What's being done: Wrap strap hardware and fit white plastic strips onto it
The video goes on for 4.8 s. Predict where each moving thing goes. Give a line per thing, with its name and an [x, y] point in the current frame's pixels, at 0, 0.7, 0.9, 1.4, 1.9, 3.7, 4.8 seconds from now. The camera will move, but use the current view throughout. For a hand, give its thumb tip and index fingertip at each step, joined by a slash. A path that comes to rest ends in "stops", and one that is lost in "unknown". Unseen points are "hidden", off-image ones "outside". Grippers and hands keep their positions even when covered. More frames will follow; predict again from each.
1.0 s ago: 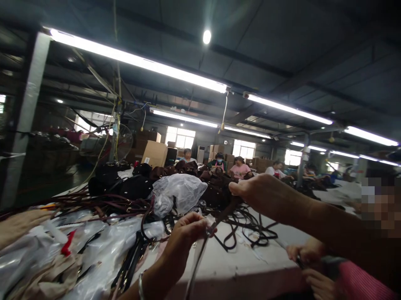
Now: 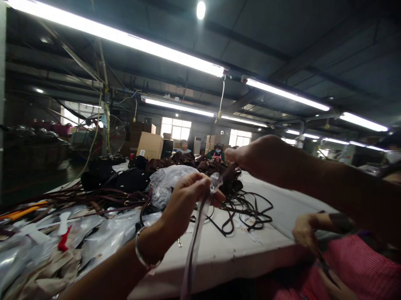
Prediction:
dark brown strap with gold clasp and clear plastic sleeve: [209, 193] [199, 192] [203, 196] [214, 215] [220, 224] [217, 234] [212, 242]
left hand: [213, 180]/[213, 188] [218, 168]/[210, 175] [211, 185]/[205, 191] [217, 217]/[213, 222] [222, 227]/[224, 231] [217, 224]/[224, 248] [191, 231]/[198, 250]

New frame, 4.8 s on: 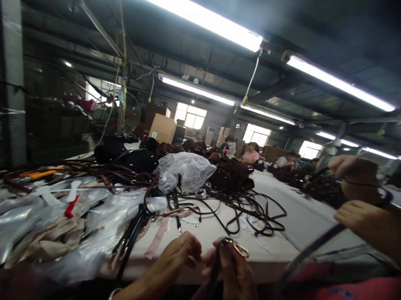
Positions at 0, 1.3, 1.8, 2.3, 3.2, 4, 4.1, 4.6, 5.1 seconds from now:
dark brown strap with gold clasp and clear plastic sleeve: [221, 250] [170, 275] [178, 290] outside [169, 277] [170, 267] [170, 267] [164, 252] [154, 241]
right hand: [219, 249]/[211, 247] [215, 229]/[213, 223] [343, 194]/[322, 207] [181, 294]/[179, 281] [172, 274]/[166, 269] [159, 283]/[152, 284] [159, 284]/[153, 281] [146, 296]/outside unknown

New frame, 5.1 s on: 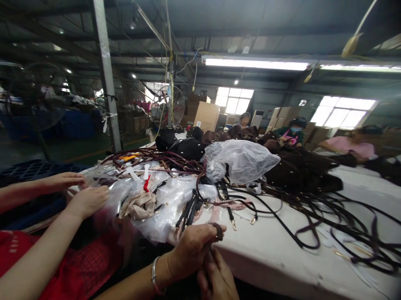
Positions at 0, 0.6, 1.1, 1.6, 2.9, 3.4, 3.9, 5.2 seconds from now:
dark brown strap with gold clasp and clear plastic sleeve: [217, 233] [208, 270] [204, 298] [214, 269] [282, 295] [261, 264] [248, 269] [237, 268]
left hand: [214, 237]/[224, 238] [200, 274]/[199, 287] outside [216, 271]/[203, 293] [273, 261]/[274, 290] [261, 240]/[269, 258] [240, 273]/[236, 272] [243, 273]/[237, 283]

